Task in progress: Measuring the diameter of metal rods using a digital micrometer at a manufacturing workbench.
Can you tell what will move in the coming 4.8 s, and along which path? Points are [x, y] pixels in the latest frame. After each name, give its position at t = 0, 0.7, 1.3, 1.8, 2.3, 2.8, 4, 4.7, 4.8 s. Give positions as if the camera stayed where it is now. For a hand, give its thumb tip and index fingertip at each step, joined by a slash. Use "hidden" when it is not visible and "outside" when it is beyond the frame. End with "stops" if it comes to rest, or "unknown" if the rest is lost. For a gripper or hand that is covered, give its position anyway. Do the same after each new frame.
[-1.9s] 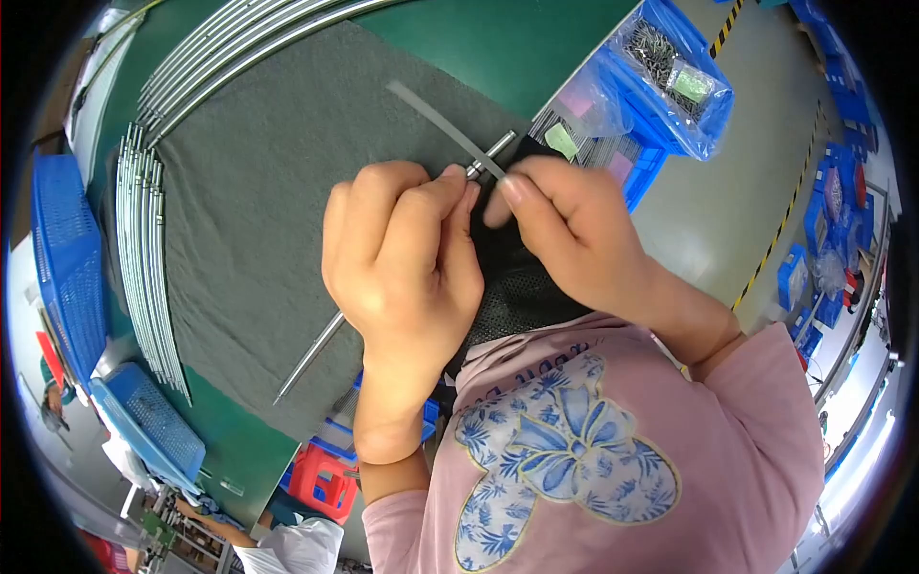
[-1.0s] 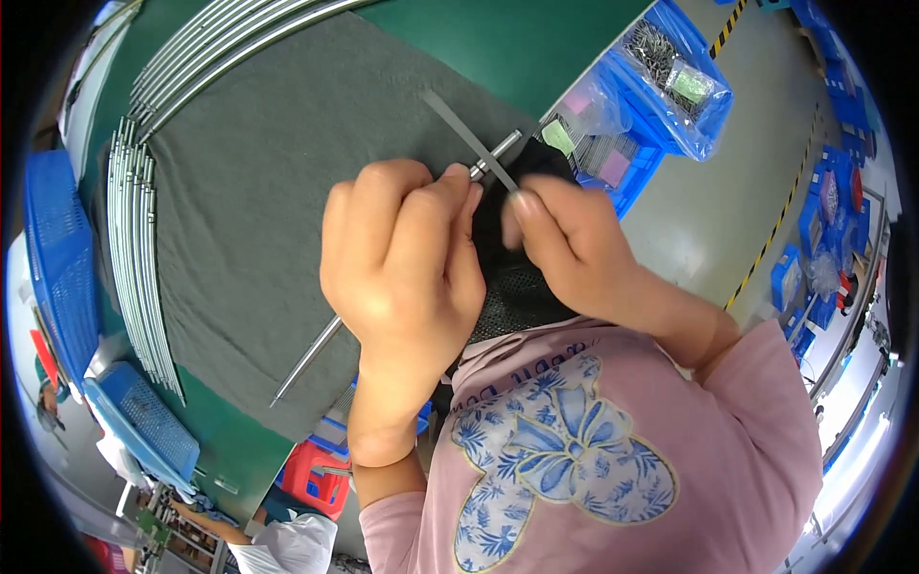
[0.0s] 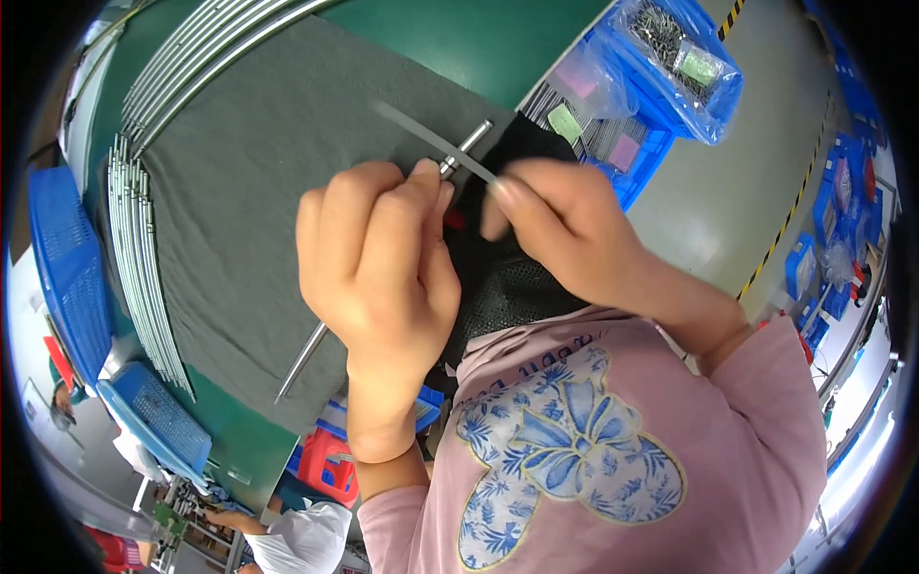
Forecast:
thin flat metal file: [449, 149] [429, 134] [434, 133] [433, 143] [572, 132] [576, 95] [466, 147] [441, 137] [435, 128]
right hand: [498, 191]/[501, 230] [487, 184]/[493, 235] [484, 187]/[490, 231] [485, 183]/[490, 233] [560, 203]/[546, 191] [495, 167]/[518, 168] [536, 195]/[502, 152] [536, 206]/[479, 162] [533, 201]/[475, 158]

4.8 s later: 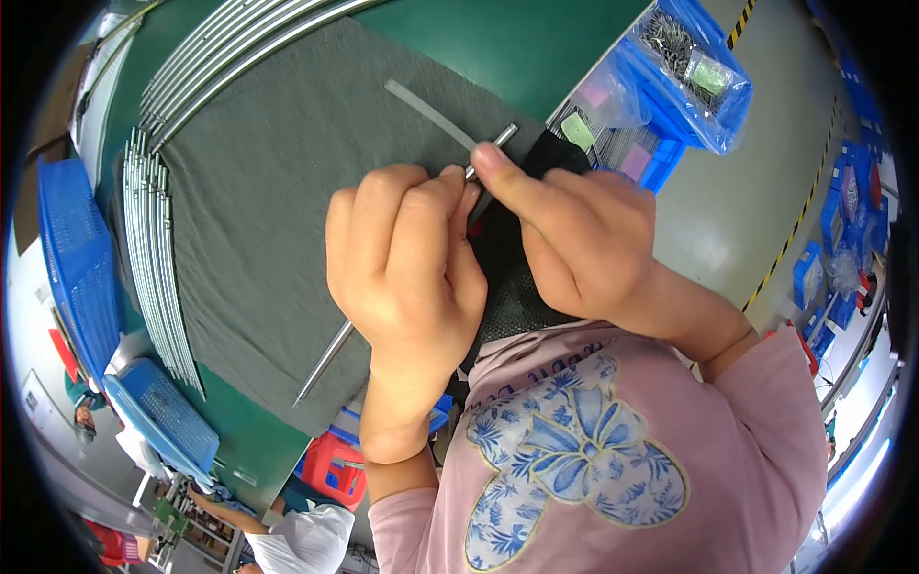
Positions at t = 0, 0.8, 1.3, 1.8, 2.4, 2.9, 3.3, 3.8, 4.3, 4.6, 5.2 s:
steel rod with collar: [402, 261] [400, 262] [396, 265] [403, 262] [400, 265] [399, 258] [392, 257] [395, 261] [349, 397] [329, 435] [341, 448]
thin flat metal file: [457, 133] [476, 152] [505, 179] [467, 137] [464, 147] [527, 194] [556, 104] [542, 135] outside hidden hidden
left hand: [454, 192]/[453, 180] [453, 194]/[450, 185] [454, 195]/[449, 186] [460, 194]/[454, 185] [453, 194]/[447, 190] [447, 194]/[441, 193] [437, 194]/[426, 200] [450, 184]/[441, 186] [418, 323]/[383, 360] [400, 410]/[348, 458] [420, 441]/[382, 487]
right hand: [549, 206]/[497, 164] [549, 210]/[505, 170] [557, 219]/[519, 182] [562, 216]/[515, 172] [579, 222]/[520, 181] [581, 238]/[552, 202] [517, 168]/[521, 153] [513, 147]/[543, 149] [509, 295]/[488, 249] [492, 441]/[462, 369] [521, 457]/[492, 389]

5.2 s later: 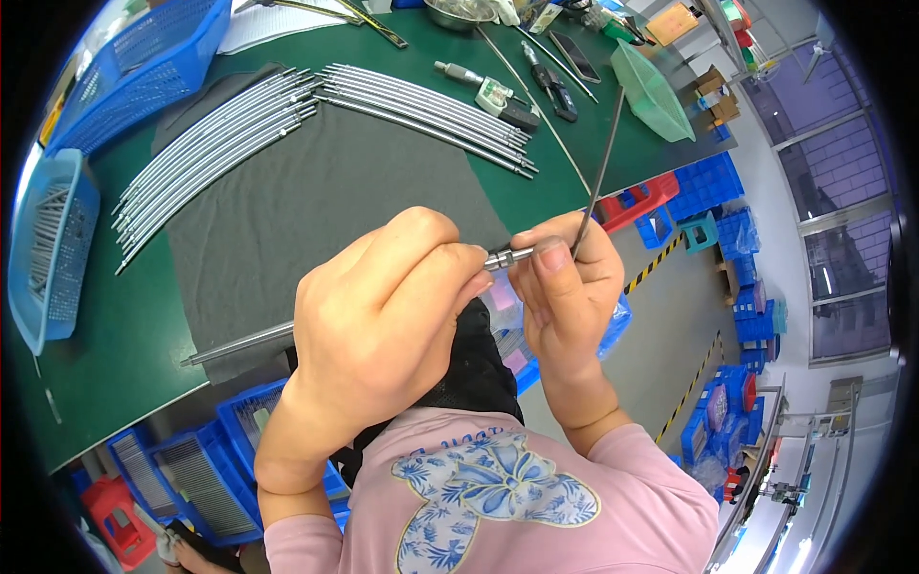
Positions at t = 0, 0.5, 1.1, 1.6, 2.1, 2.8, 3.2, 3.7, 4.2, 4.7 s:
steel rod with collar: [368, 300] [377, 286] [308, 230] [384, 281] [408, 272] [406, 270] [404, 270] [402, 271] [396, 281] [380, 277]
thin flat metal file: [602, 172] [584, 163] [459, 204] [504, 213] [490, 216] [471, 263] [468, 253] [487, 255] [482, 259] [460, 271]
left hand: [468, 281]/[467, 265] [468, 268]/[468, 252] [52, 153]/[69, 148] [145, 288]/[151, 254] [453, 270]/[462, 250] [454, 259]/[461, 247] [454, 260]/[461, 248] [456, 255]/[461, 245] [457, 265]/[463, 250] [446, 265]/[449, 256]
right hand: [543, 251]/[526, 243] [535, 237]/[516, 234] [464, 243]/[431, 274] [505, 248]/[487, 267] [502, 244]/[490, 261] [485, 289]/[479, 311] [484, 283]/[478, 304] [505, 290]/[506, 259] [500, 295]/[495, 263] [485, 327]/[482, 272]

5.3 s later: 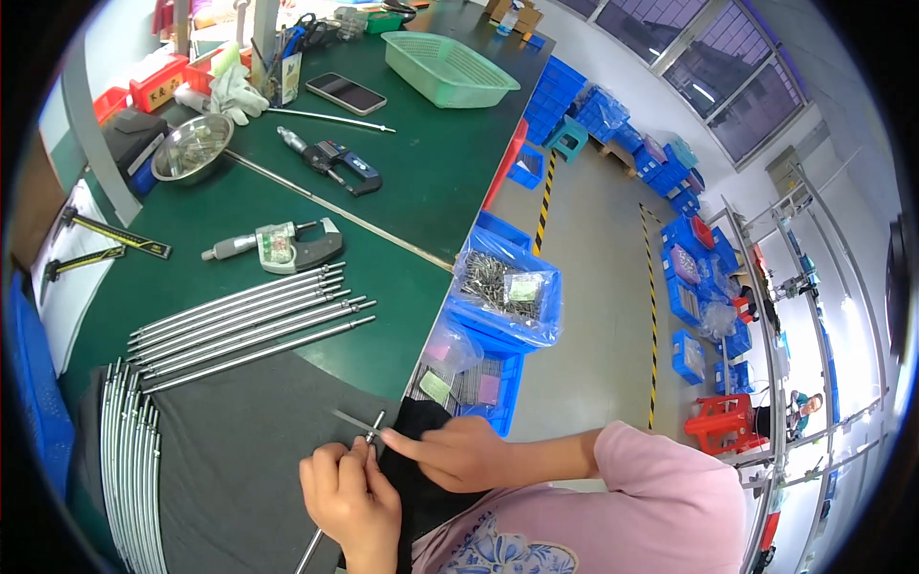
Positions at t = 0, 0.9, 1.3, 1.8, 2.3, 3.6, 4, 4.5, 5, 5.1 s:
thin flat metal file: [366, 428] [366, 408] [391, 422] [369, 412] [400, 429] [373, 407] [369, 411] [397, 390] [410, 387] [400, 400]
right hand: [426, 460]/[388, 437] [437, 448]/[392, 427] [449, 452]/[404, 432] [440, 450]/[394, 427] [440, 456]/[405, 435] [422, 445]/[385, 424] [424, 452]/[388, 435] [396, 435]/[401, 424] [409, 429]/[423, 424] [419, 431]/[425, 434]

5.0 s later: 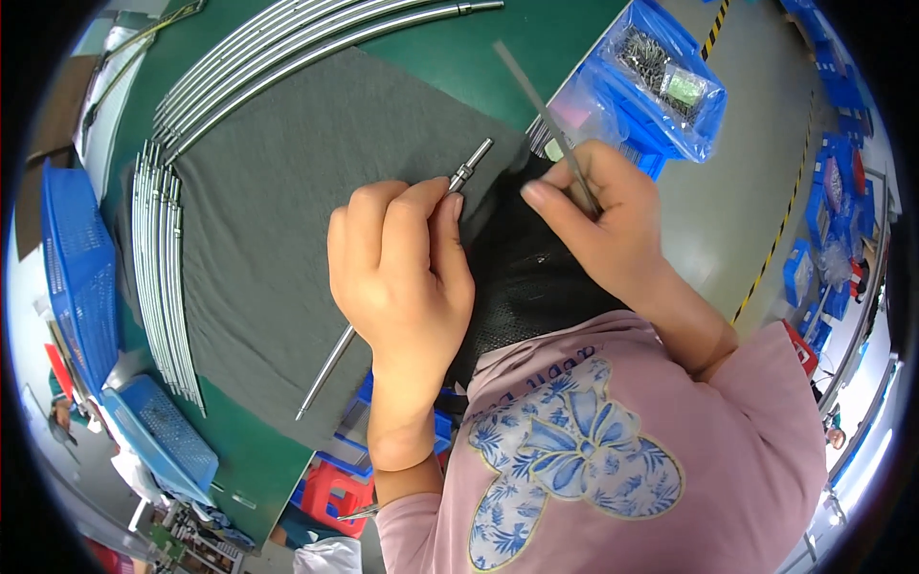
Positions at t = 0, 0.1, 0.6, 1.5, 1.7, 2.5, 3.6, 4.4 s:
thin flat metal file: [553, 125] [533, 140] [459, 174] [480, 183] [462, 168] [518, 165] [463, 156] [525, 198]
left hand: [441, 197]/[438, 191] [444, 197]/[439, 190] [440, 198]/[436, 196] [448, 203]/[441, 196] [449, 204]/[442, 200] [443, 199]/[436, 193] [455, 196]/[451, 185] [460, 199]/[455, 188]
right hand: [535, 185]/[557, 184] [550, 192]/[555, 199] [502, 215]/[522, 232] [516, 212]/[521, 238] [503, 208]/[507, 234] [565, 211]/[534, 201] [552, 228]/[491, 176] [596, 255]/[541, 209]

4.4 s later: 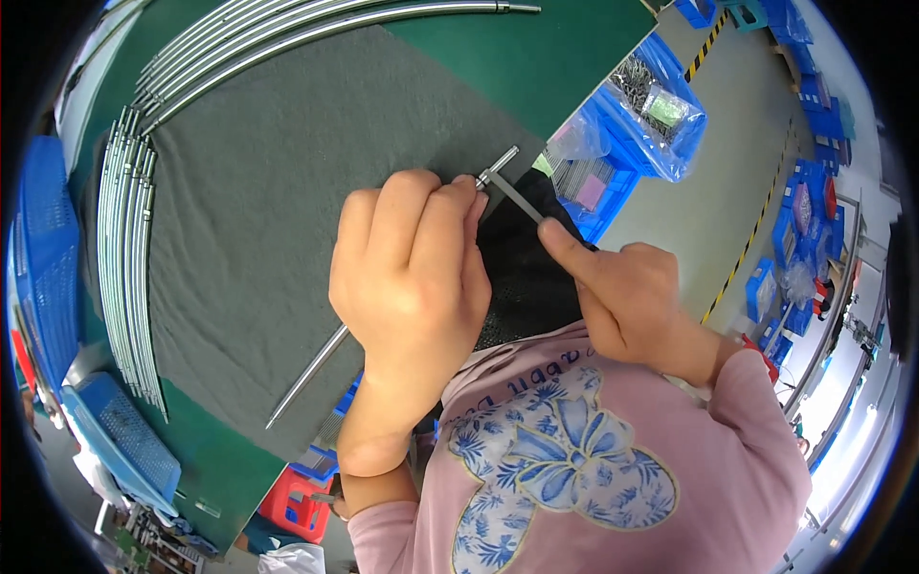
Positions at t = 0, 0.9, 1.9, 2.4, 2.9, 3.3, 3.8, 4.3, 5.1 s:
thin flat metal file: [526, 207] [522, 211] [476, 174] [479, 172] [445, 142] [441, 139] [499, 212] [539, 140] [593, 117]
left hand: [465, 203]/[465, 191] [465, 204]/[463, 196] [457, 208]/[457, 198] [460, 207]/[459, 200] [460, 204]/[459, 197] [453, 204]/[456, 198] [447, 208]/[448, 202] [438, 209]/[440, 199] [448, 204]/[443, 190]
right hand: [589, 268]/[545, 219] [583, 268]/[534, 215] [530, 233]/[494, 187] [544, 243]/[503, 196] [525, 213]/[483, 163] [514, 225]/[474, 176] [543, 251]/[517, 215] [501, 193]/[510, 192] [544, 178]/[576, 171]

